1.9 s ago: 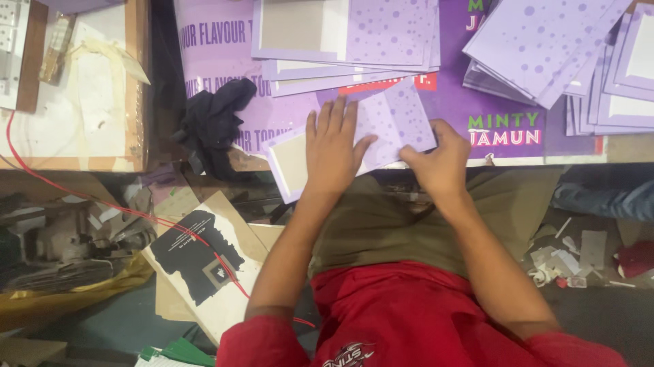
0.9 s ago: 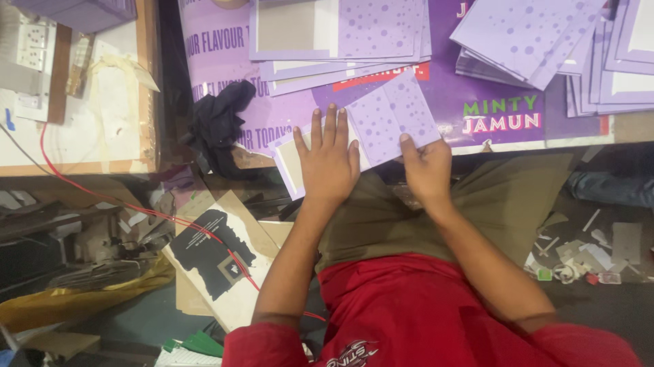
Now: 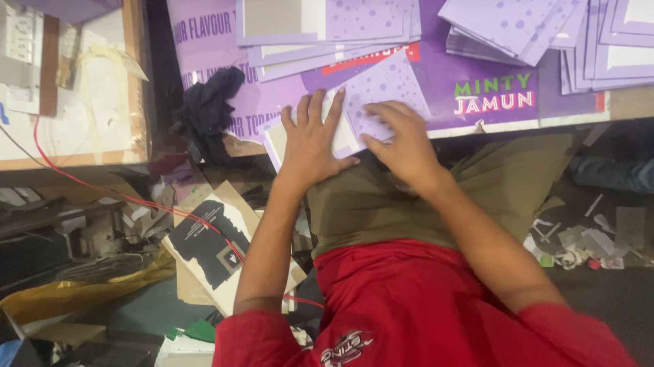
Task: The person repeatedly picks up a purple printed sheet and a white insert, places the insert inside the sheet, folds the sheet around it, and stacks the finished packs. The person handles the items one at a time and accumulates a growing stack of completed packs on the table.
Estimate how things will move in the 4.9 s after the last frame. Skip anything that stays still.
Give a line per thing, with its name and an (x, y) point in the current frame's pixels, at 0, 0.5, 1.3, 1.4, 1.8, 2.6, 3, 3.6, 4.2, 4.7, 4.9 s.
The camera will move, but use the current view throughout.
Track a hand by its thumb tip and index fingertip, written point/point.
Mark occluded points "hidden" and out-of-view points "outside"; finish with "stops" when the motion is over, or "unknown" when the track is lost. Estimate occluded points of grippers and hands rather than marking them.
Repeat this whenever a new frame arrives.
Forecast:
purple dotted printed sheet: (347, 114) (328, 120) (323, 123) (322, 120) (321, 121) (283, 5) (287, 2) stops
purple dotted printed sheet: (501, 18) (501, 18) (501, 18) (501, 18) (501, 18) (501, 18) outside (521, 28) (355, 127) (337, 121) (357, 128)
black cloth: (207, 112) (207, 112) (207, 112) (207, 112) (207, 112) (207, 112) (207, 112) (188, 98) (248, 128) (396, 112) (283, 88)
left hand: (356, 163)/(337, 92) (284, 164)/(271, 162) (278, 163)/(270, 155) (276, 163)/(269, 154) (276, 162)/(269, 151) (212, 46)/(199, 36) (261, 33)/(220, 14) (241, 64)/(203, 54) (264, 139)/(239, 116) (401, 152)/(411, 118) (295, 110)/(286, 76)
right hand: (368, 136)/(373, 107) (354, 135)/(355, 115) (338, 116)/(349, 100) (344, 133)/(346, 102) (337, 118)/(349, 93) (480, 38)/(539, 17) (513, 36)/(558, 21) (526, 126)/(537, 99) (442, 115)/(443, 111) (421, 152)/(416, 150) (427, 145)/(415, 150)

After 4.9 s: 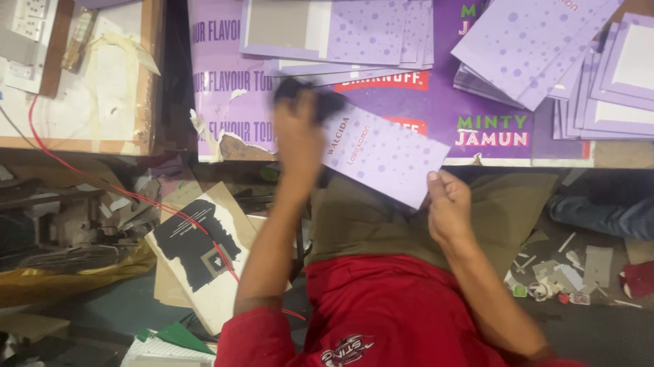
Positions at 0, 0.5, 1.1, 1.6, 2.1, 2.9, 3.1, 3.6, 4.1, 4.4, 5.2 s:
purple dotted printed sheet: (368, 150) (395, 83) (396, 123) (386, 130) (395, 132) (343, 153) (346, 135) (347, 141) (348, 145) (342, 142) (353, 143)
black cloth: (307, 102) (235, 115) (351, 107) (364, 113) (237, 96) (224, 98) stops
left hand: (313, 124)/(311, 91) (232, 117)/(213, 103) (355, 145)/(316, 108) (366, 127)/(368, 89) (232, 97)/(204, 66) (368, 117)/(371, 107) (389, 109)/(385, 102) (378, 110)/(381, 92) (376, 107)/(374, 95) (377, 108)/(374, 96) (378, 119)/(371, 95)
right hand: (433, 176)/(421, 179) (459, 145)/(454, 129) (461, 139)/(454, 125) (458, 137)/(457, 115) (465, 145)/(458, 129) (424, 154)/(459, 116) (404, 120)/(416, 94) (386, 111)/(414, 99) (401, 159)/(419, 139) (392, 128)/(409, 114) (405, 145)/(416, 133)

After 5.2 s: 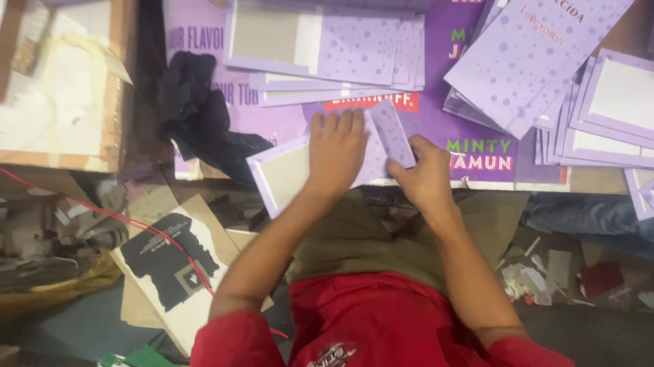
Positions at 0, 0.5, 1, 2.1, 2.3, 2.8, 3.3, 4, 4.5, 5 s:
purple dotted printed sheet: (337, 155) (345, 148) (343, 154) (335, 145) (338, 142) (330, 138) (330, 148) (364, 142) (347, 156) (341, 45)
left hand: (362, 131)/(355, 107) (352, 158)/(336, 129) (358, 165)/(338, 129) (324, 191)/(337, 123) (323, 190)/(329, 127) (330, 185)/(323, 122) (326, 192)/(329, 127) (345, 189)/(368, 142) (327, 197)/(336, 132) (316, 83)/(335, 4)
right hand: (390, 157)/(401, 146) (409, 145)/(413, 143) (368, 166)/(384, 154) (347, 161)/(339, 144) (340, 146)/(333, 123) (347, 166)/(344, 147) (348, 177)/(355, 170) (372, 184)/(360, 163) (368, 197)/(369, 191) (546, 136)/(554, 141)

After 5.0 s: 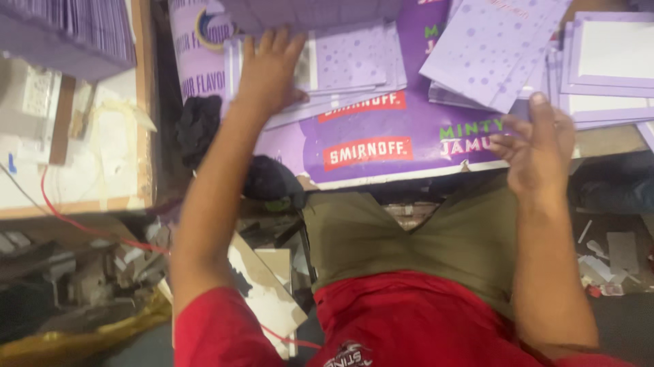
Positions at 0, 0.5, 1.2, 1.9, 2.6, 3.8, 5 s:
purple dotted printed sheet: (488, 36) (484, 25) (465, 22) (483, 38) (385, 105) (325, 148) (329, 149)
black cloth: (209, 143) (209, 143) (209, 143) (209, 143) (209, 143) (183, 194) (401, 112)
purple dotted printed sheet: hidden (516, 57) (504, 53) (533, 51) (482, 83) stops
left hand: (303, 102)/(303, 32) (410, 82)/(432, 54) (387, 81)/(400, 67) (420, 115)/(419, 111) (268, 139)/(268, 147) (179, 190)/(137, 200) (326, 191)/(294, 130)
right hand: (527, 104)/(544, 107) (490, 99)/(487, 104) (489, 97)/(479, 103) (534, 89)/(485, 68) (500, 114)/(479, 97) (377, 171)/(406, 128) (390, 120)/(415, 106)

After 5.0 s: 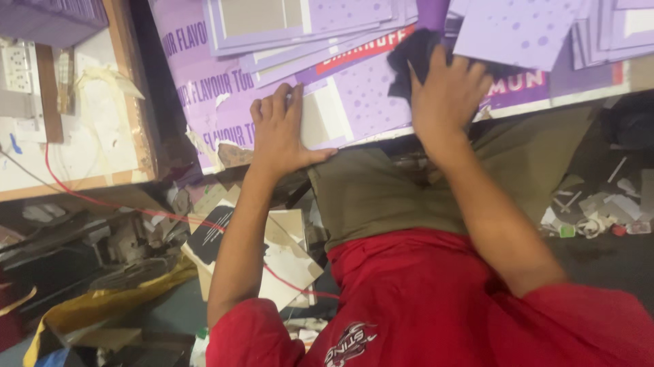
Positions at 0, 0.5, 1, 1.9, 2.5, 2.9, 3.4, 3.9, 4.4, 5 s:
purple dotted printed sheet: (337, 110) (337, 112) (353, 122) (355, 128) (277, 136) (306, 124) (308, 119) (318, 121) (313, 123) (317, 126)
black cloth: (421, 63) (350, 118) (455, 160) (430, 83) (436, 80) (421, 69) (444, 87) stops
left hand: (335, 158)/(297, 90) (336, 158)/(300, 87) (300, 157)/(292, 154) (317, 164)/(323, 153) (250, 151)/(255, 148) (281, 119)/(287, 112) (305, 111)/(298, 72) (370, 143)/(329, 74) (370, 144)/(328, 74) (368, 147)/(330, 83)
right hand: (407, 73)/(438, 55) (352, 136)/(364, 111) (437, 169)/(470, 144) (423, 83)/(447, 69) (426, 89)/(453, 66) (409, 108)/(412, 90) (357, 104)/(366, 73) (345, 82)/(368, 50) (356, 104)/(374, 76) (352, 90)/(369, 67)

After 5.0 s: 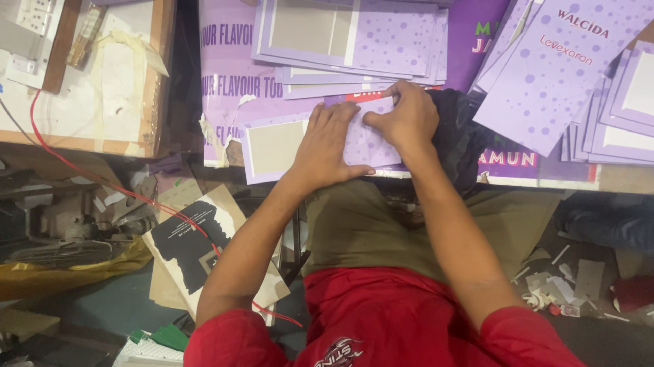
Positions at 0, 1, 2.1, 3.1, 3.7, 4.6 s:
left hand: (372, 173)/(353, 104) (369, 171)/(348, 104) (347, 154)/(346, 109) (329, 133)/(315, 111) (335, 124)/(314, 106) (343, 156)/(324, 117)
right hand: (368, 116)/(389, 100) (366, 138)/(388, 94) (368, 169)/(398, 108) (357, 155)/(369, 128) (367, 150)/(376, 135) (361, 153)/(375, 130)

